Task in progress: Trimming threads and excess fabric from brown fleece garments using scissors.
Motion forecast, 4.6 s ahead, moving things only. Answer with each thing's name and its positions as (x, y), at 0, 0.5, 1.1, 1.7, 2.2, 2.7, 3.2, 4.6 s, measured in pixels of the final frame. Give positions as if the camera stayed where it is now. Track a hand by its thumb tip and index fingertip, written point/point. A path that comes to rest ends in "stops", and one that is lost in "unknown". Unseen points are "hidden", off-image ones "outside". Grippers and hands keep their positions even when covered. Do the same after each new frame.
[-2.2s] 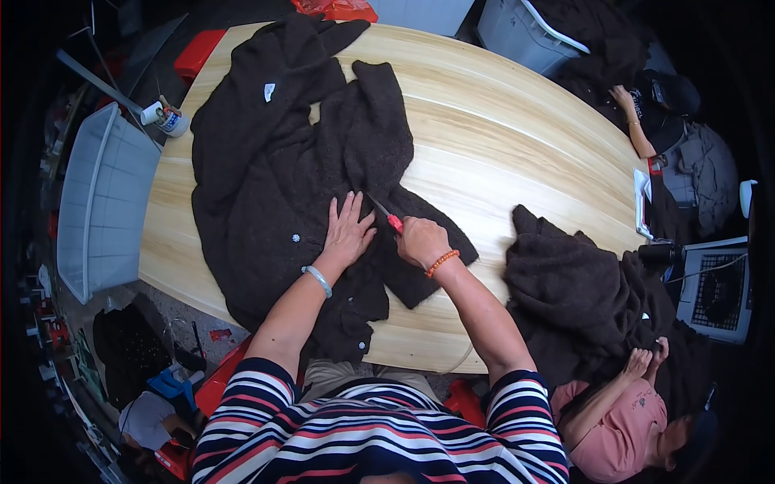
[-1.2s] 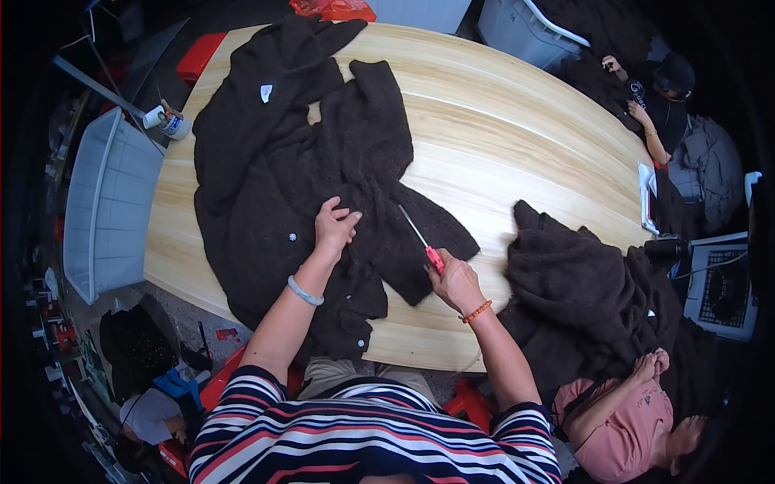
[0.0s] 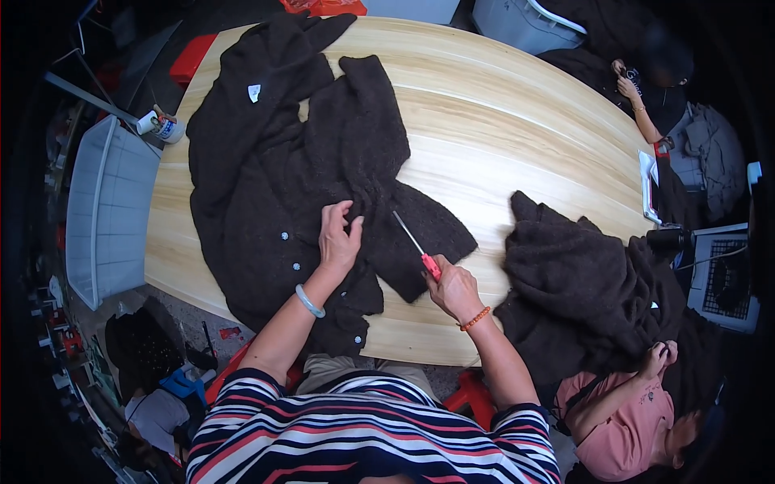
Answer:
red air blow gun with metal nozzle: (429, 263) (413, 264) (415, 273) (412, 270) (419, 276) (435, 262) (371, 269) (403, 319)
brown fleece cardigan: (312, 215) (307, 218) (309, 219) (311, 218) (314, 219) (326, 238) (324, 241) (325, 235)
left hand: (358, 219)/(349, 202) (357, 213)/(355, 214) (361, 212)/(361, 213) (358, 213)/(363, 212) (371, 211)/(375, 213) (435, 332)/(441, 312) (281, 288)/(274, 271) (332, 283)/(317, 259)
right hand: (426, 273)/(434, 266) (416, 279)/(424, 273) (420, 285)/(427, 279) (415, 281)/(423, 275) (419, 288)/(427, 279) (423, 279)/(437, 264) (373, 288)/(371, 259) (403, 329)/(403, 313)

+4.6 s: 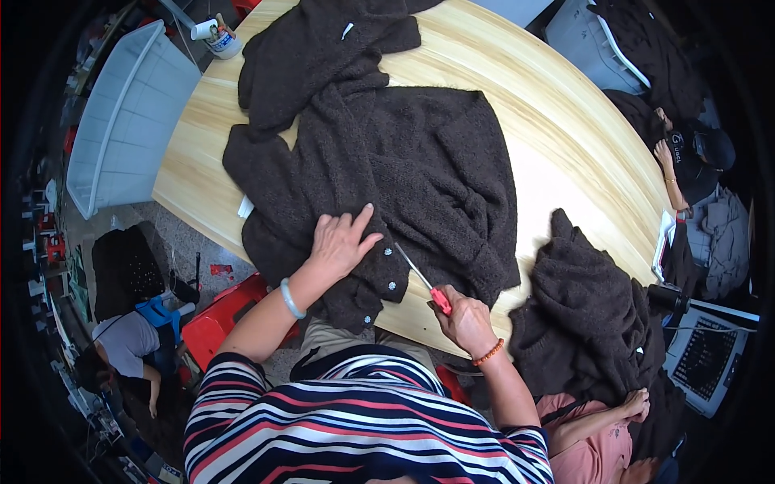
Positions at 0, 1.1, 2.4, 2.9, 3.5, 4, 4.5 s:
red air blow gun with metal nozzle: (438, 298) (409, 291) (437, 318) (418, 309) (420, 316) (389, 261) (428, 323)
brown fleece cardigan: (381, 194) (367, 195) stops
left hand: (374, 244)/(366, 216) (341, 221)/(343, 209) (375, 287)/(383, 265) (373, 283)/(383, 268) (369, 257)/(370, 241) (366, 257)/(369, 245) (362, 243)/(363, 226)
right hand: (436, 308)/(439, 292) (408, 300)/(418, 291) (433, 329)/(440, 319) (417, 323)/(429, 315) (418, 326)/(427, 314) (393, 275)/(406, 272) (424, 334)/(432, 323)

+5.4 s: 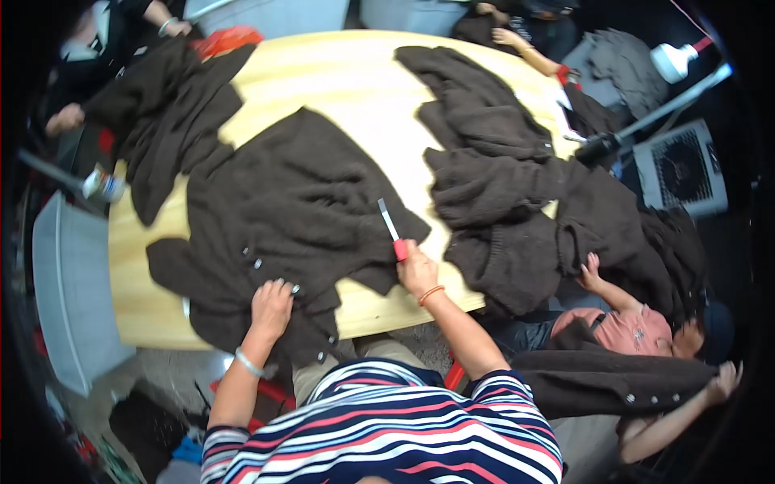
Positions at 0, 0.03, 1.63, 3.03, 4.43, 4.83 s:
red air blow gun with metal nozzle: (400, 248) (399, 248) (380, 218) (402, 195) (404, 182) (367, 23)
brown fleece cardigan: (285, 230) (282, 227) hidden (168, 169) stops
brown fleece cardigan: hidden hidden (242, 264) (318, 221) (324, 216) (310, 200)
right hand: (401, 262)/(406, 246) (401, 261)/(405, 245) (370, 227)/(381, 222) (387, 226)/(391, 221) (394, 217)/(402, 201) (363, 64)/(374, 67)

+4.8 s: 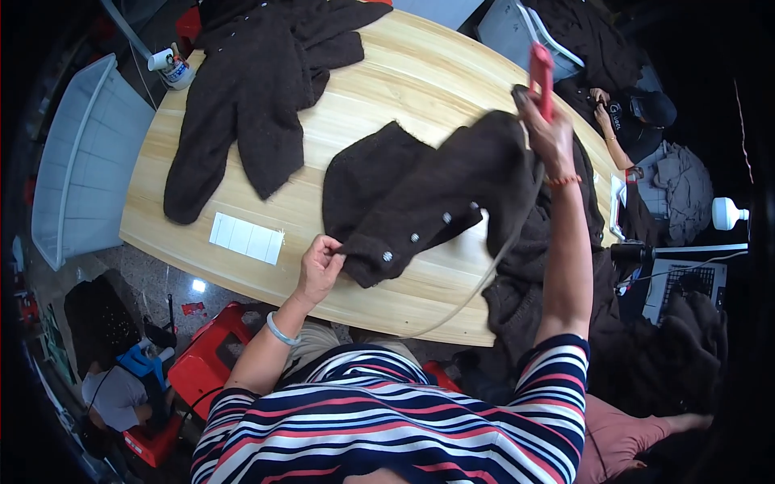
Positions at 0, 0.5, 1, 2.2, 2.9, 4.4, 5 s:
red air blow gun with metal nozzle: (541, 73) (482, 202) (431, 251) (439, 268) (447, 264) (467, 224) (409, 196)
brown fleece cardigan: (418, 200) (385, 182) (399, 173) (399, 173) (399, 173) (412, 165) (405, 158)
left hand: (344, 256)/(341, 248) (335, 246)/(327, 238) (396, 220)/(401, 189) (390, 239)/(393, 206) (393, 245)/(393, 225) (350, 194)/(355, 184) (378, 185)/(390, 171)
right hand: (521, 106)/(523, 112) (466, 218)/(473, 223) (433, 267)/(438, 257) (437, 282)/(445, 279) (443, 281)/(447, 273) (450, 231)/(453, 230) (393, 209)/(403, 199)

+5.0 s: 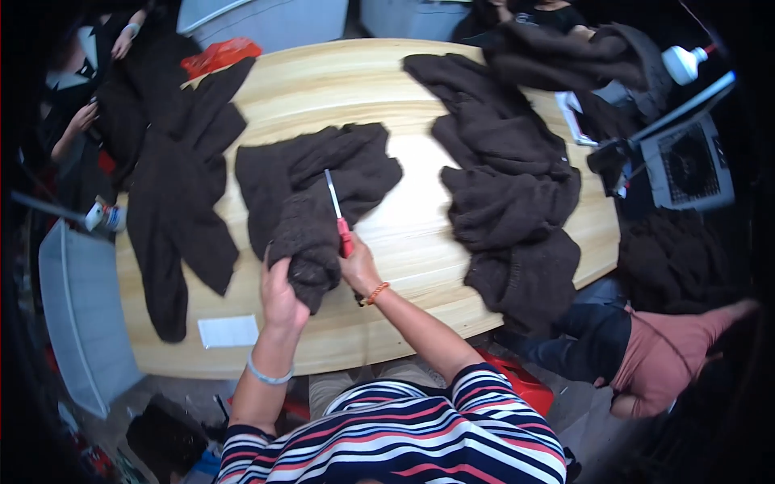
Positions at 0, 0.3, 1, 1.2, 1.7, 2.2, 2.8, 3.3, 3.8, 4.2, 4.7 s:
red air blow gun with metal nozzle: (343, 231) (365, 211) (344, 222) (365, 247) (351, 307) (359, 302) (358, 315) (374, 276) (361, 286) (368, 299) (372, 326)
brown fleece cardigan: (309, 206) (316, 202) (286, 247) (291, 242) (292, 243) (290, 243) (293, 244) (293, 242) (294, 236) (294, 239) (292, 248)
left hand: (287, 251)/(294, 231) (281, 268)/(278, 252) (281, 324)/(283, 318) (256, 275)/(253, 272) (282, 274)/(277, 269) (294, 266)/(294, 259) (291, 268)/(291, 265) (311, 216)/(306, 213) (304, 230)/(307, 231) (304, 235)/(306, 238) (302, 271)/(304, 270)
right hand: (333, 252)/(339, 237) (363, 229)/(365, 217) (342, 242)/(347, 233) (363, 265)/(372, 255) (356, 327)/(368, 316) (363, 317)/(374, 306) (367, 326)/(377, 316) (376, 291)/(385, 284) (370, 297)/(383, 292) (374, 310)/(385, 304) (381, 335)/(390, 327)

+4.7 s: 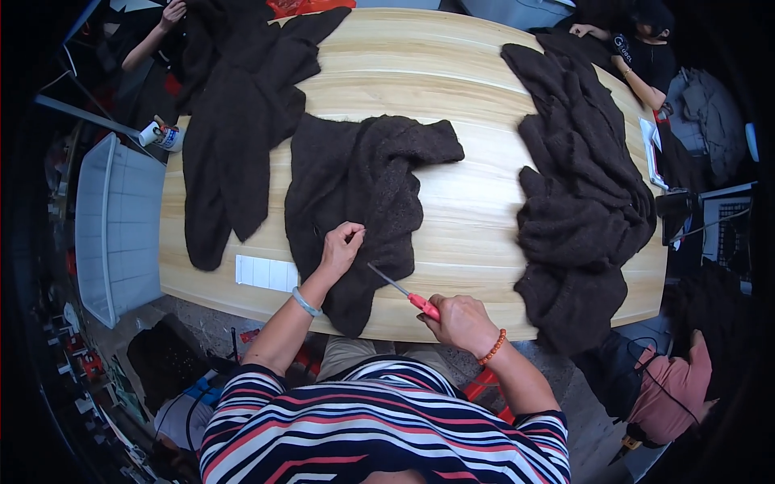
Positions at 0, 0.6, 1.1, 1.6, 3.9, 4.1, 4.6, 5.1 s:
red air blow gun with metal nozzle: (419, 302) (412, 287) (414, 285) (403, 313) (587, 312) (598, 319) (632, 296) (614, 312)
brown fleece cardigan: (357, 203) (344, 188) (346, 181) (356, 196) (288, 104) stops
pile of brown fleece cardigans: (581, 175) (581, 175) (581, 175) (581, 175) (580, 174) (568, 169) (513, 176) (473, 173)
left hand: (361, 229)/(362, 228) (361, 198)/(356, 188) (355, 214)/(353, 205) (351, 233)/(349, 218) (580, 236)/(612, 191) (558, 209)/(581, 177) (454, 226)/(474, 194) (402, 189)/(399, 173)
right hand: (426, 313)/(437, 308) (424, 303)/(432, 295) (419, 307)/(432, 304) (403, 329)/(415, 327) (578, 309)/(575, 311) (591, 312)/(587, 313) (624, 292)/(621, 292) (610, 312)/(614, 305)

